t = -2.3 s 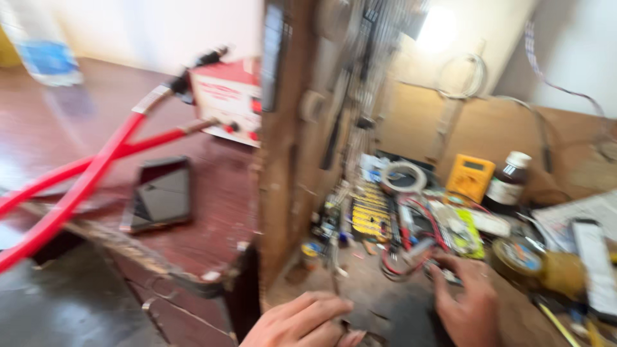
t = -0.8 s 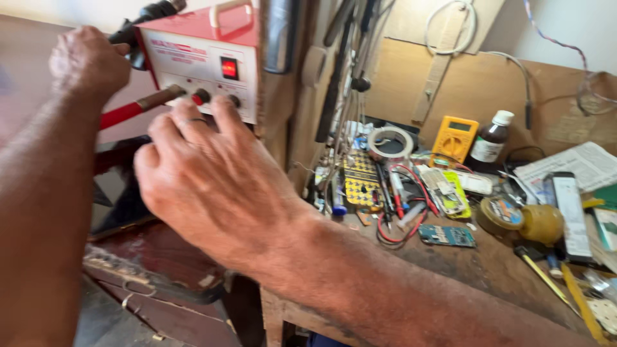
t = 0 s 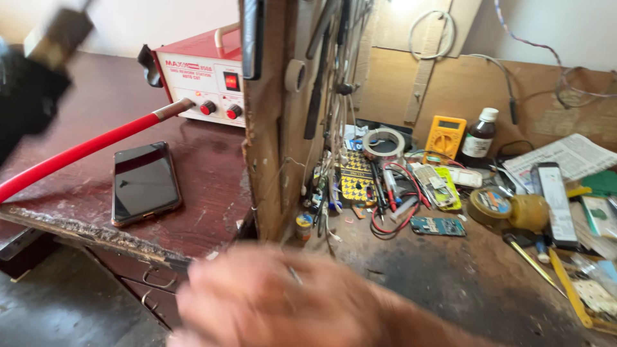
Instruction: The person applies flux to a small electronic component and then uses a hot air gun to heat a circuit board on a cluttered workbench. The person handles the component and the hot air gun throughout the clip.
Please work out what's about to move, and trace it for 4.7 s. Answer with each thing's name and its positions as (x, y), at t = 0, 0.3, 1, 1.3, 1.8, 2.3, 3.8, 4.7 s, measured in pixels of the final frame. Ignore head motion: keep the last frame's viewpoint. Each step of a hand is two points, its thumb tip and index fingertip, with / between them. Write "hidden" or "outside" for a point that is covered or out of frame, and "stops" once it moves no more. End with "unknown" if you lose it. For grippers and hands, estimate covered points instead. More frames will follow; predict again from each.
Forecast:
black hot air gun with red hose: (24, 92) (324, 271) (586, 299) (567, 247) (521, 220) (508, 211) (565, 192) (548, 189)
small blue-green circuit board: (438, 227) (438, 227) (438, 227) (438, 227) (438, 227) (498, 258) (519, 258) (519, 258)
left hand: (139, 183)/(114, 196) (278, 279)/(253, 267) (506, 330)/(532, 300) (533, 301)/(482, 237) (516, 220)/(507, 210) (505, 198)/(492, 208) (582, 172)/(560, 200) (563, 170)/(546, 198)
right hand: (227, 336)/(191, 309) outside/(398, 337) (495, 287)/(518, 242) (509, 256)/(526, 223) (552, 248)/(559, 231) (497, 269)/(500, 242) (563, 230)/(566, 230) (564, 227)/(567, 230)

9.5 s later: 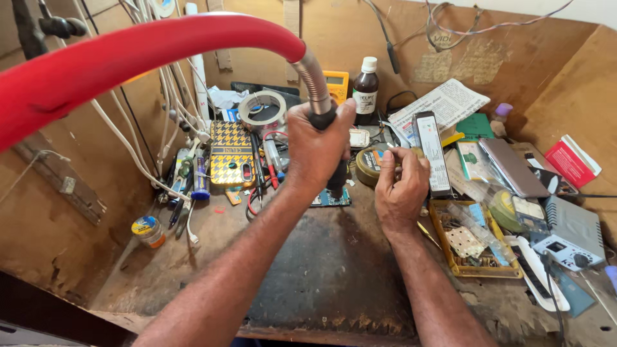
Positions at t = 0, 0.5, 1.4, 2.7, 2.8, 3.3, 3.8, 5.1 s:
left hand: (351, 102)/(345, 129) (354, 101)/(346, 131) (358, 98)/(352, 126) (363, 98)/(355, 127) (359, 95)/(351, 125) (358, 97)/(351, 126) (356, 96)/(348, 122) (361, 95)/(353, 123)

